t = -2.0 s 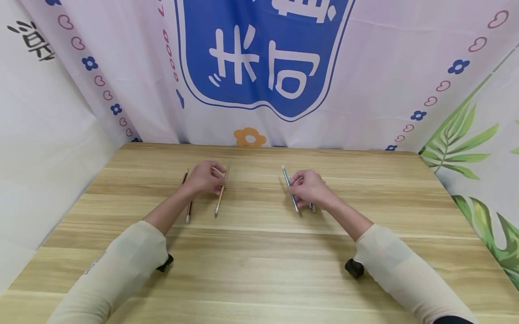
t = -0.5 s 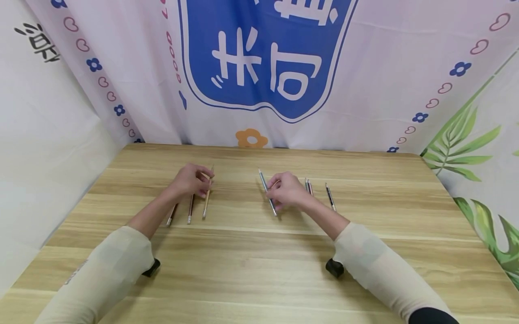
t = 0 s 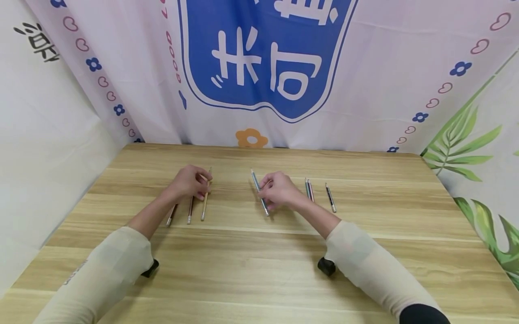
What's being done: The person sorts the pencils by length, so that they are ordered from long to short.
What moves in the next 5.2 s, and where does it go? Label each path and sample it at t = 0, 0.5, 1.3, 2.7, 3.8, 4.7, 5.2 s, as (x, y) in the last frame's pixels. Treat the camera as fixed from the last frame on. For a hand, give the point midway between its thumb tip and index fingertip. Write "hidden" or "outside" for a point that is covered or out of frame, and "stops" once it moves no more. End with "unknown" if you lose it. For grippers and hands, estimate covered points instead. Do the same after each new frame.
longer blue pencil: (259, 193) (253, 193) (240, 194) (228, 193) (221, 192) (219, 193) (217, 193)
right hand: (252, 193) (245, 193) (232, 196) (220, 191) (213, 190) (210, 191) (208, 190)

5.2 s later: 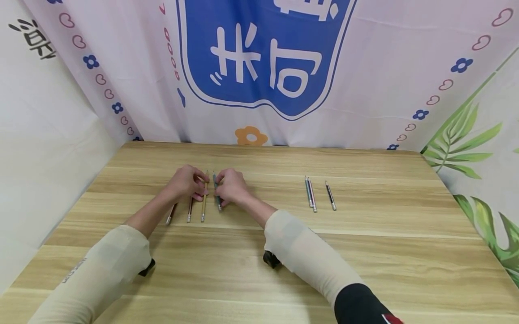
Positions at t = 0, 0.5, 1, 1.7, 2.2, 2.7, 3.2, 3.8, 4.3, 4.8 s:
left hand: (201, 186) (200, 186) (200, 186) (202, 187) (203, 188) (202, 185) (207, 181) (224, 178) (238, 179) (252, 182)
right hand: (208, 189) (210, 189) (208, 189) (209, 189) (209, 188) (217, 188) (232, 185) (250, 186) (266, 186) (281, 184)

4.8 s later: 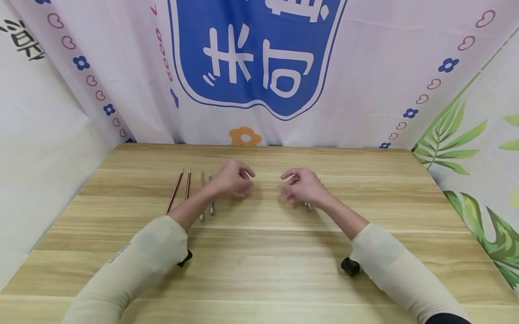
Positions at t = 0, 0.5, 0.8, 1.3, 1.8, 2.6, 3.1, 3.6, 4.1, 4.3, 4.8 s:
left hand: (247, 182) (262, 183) (270, 184) (291, 187) (300, 188) (304, 189) (307, 188) (311, 185) (309, 182) (304, 181) (301, 181)
right hand: (276, 184) (290, 184) (299, 184) (309, 182) (315, 183) (318, 182) (321, 182) (321, 182) (319, 181) (317, 181) (309, 181)

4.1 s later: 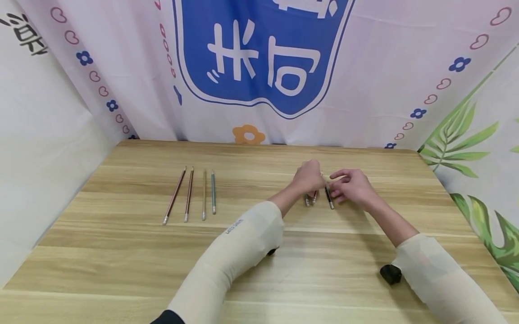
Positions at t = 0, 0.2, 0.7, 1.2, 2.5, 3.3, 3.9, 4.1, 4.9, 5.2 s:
short red pencil: (316, 188) (314, 187) (311, 184) (299, 182) (264, 178) (251, 181) (242, 183) (237, 183) (229, 186) (228, 186)
short blue pencil: (307, 195) (307, 195) (307, 195) (307, 195) (305, 192) (305, 192) (304, 192) (304, 193) (296, 189) (290, 189)
left hand: (312, 182) (308, 181) (305, 181) (294, 179) (259, 173) (247, 174) (239, 177) (234, 177) (225, 180) (224, 181)
right hand: (323, 182) (320, 181) (312, 181) (305, 182) (296, 186) (296, 185) (295, 185) (295, 185) (287, 181) (283, 180)

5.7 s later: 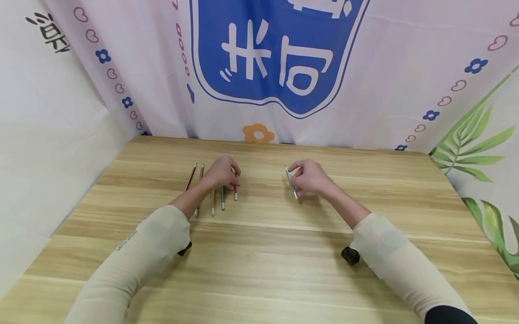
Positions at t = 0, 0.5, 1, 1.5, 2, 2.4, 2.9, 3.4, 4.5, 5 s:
short blue pencil: (291, 183) (286, 183) (280, 183) (270, 182) (263, 182) (256, 182) (250, 181) (247, 181) stops
right hand: (281, 177) (277, 177) (271, 177) (262, 177) (255, 177) (248, 176) (242, 176) stops

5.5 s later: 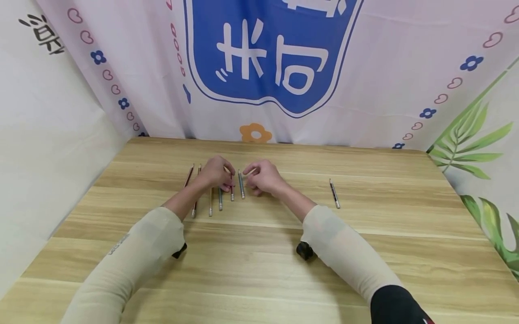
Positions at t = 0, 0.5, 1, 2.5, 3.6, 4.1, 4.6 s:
left hand: (227, 180) (229, 178) (235, 176) (240, 179) stops
right hand: (240, 178) (251, 179) (265, 180) (307, 176) (324, 180) stops

